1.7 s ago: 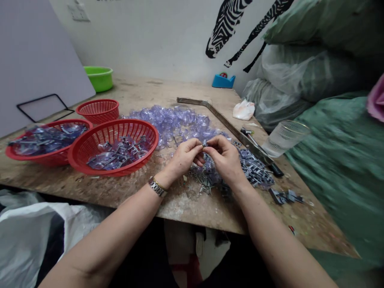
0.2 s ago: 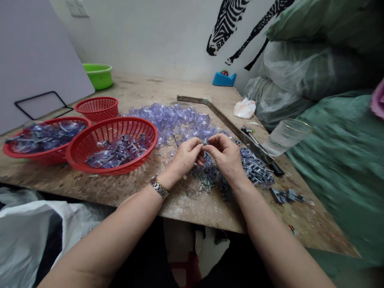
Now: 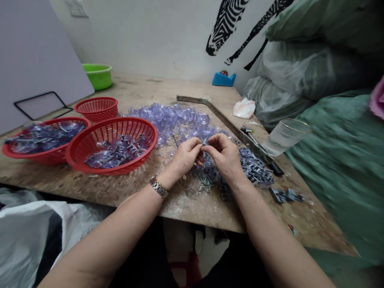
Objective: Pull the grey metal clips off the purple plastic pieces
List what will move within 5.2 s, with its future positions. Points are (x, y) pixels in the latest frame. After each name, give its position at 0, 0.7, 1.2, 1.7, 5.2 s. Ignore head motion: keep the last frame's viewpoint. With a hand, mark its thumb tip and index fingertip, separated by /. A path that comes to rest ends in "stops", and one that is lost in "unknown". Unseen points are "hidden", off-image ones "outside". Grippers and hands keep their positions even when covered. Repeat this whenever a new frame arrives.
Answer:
right hand: (203, 146)/(209, 145) (205, 146)/(210, 148) (205, 145)/(210, 143) (208, 145)/(208, 142) (219, 170)/(214, 177)

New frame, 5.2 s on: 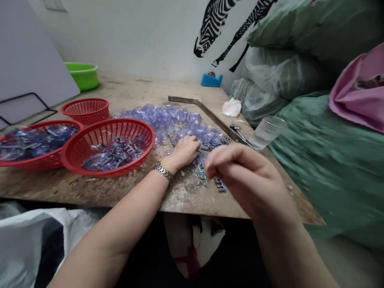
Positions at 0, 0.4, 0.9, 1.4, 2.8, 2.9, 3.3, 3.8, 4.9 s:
right hand: (220, 161)/(216, 167) (209, 147)/(204, 147) (200, 152)/(198, 152) (210, 144)/(209, 144) (205, 142)/(210, 144) (204, 142)/(209, 144) (204, 141)/(208, 143) (207, 139)/(211, 142) (207, 139)/(210, 138)

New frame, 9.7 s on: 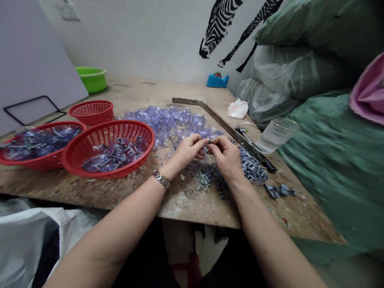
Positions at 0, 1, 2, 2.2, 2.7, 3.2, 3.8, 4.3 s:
translucent purple plastic piece: (207, 146) (206, 144) (207, 146) (207, 146) (209, 145) (209, 143) (208, 144) (129, 96)
grey metal clip: (209, 142) (207, 141) (208, 143) (208, 143) (210, 142) (211, 140) (210, 142) (125, 96)
left hand: (208, 141)/(204, 147) (205, 143)/(200, 150) (209, 145)/(203, 151) (208, 144)/(203, 150) (211, 143)/(205, 151) (207, 143)/(206, 147) (210, 146)/(207, 149) (137, 97)/(140, 106)
right hand: (209, 145)/(210, 148) (207, 145)/(205, 144) (207, 144)/(210, 148) (208, 144)/(209, 145) (210, 142)/(212, 143) (210, 142)/(214, 141) (211, 143)/(212, 142) (224, 141)/(221, 142)

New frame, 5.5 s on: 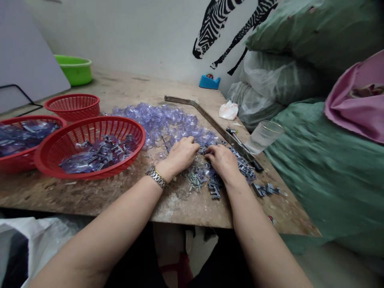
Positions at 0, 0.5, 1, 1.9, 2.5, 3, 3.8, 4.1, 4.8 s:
grey metal clip: hidden hidden hidden hidden (204, 154) (202, 150) (200, 147) stops
left hand: (194, 150)/(195, 154) (193, 143)/(192, 144) (193, 140)/(188, 141) (192, 142)/(188, 141) (192, 143)/(188, 142) (192, 142)/(188, 142) (198, 144)/(193, 145) (196, 146)/(194, 148) (199, 143)/(195, 145)
right hand: (207, 155)/(206, 153) (208, 154)/(206, 154) (207, 155)/(207, 154) (205, 154)/(204, 149) (203, 154)/(205, 153) (202, 148)/(206, 146) (200, 147)/(199, 146) (200, 145)/(203, 146) (202, 143)/(206, 147)

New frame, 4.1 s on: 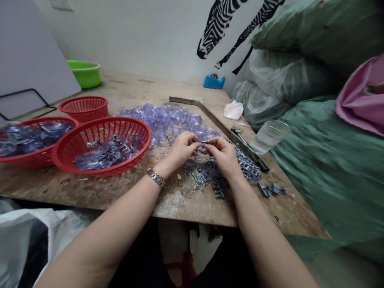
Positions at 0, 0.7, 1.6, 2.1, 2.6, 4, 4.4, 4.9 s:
right hand: (204, 144)/(207, 146) (207, 142)/(210, 146) (206, 142)/(210, 145) (205, 144)/(208, 147) (205, 145)/(208, 150) (202, 146)/(200, 142) (204, 145)/(203, 145) (204, 145)/(205, 148)

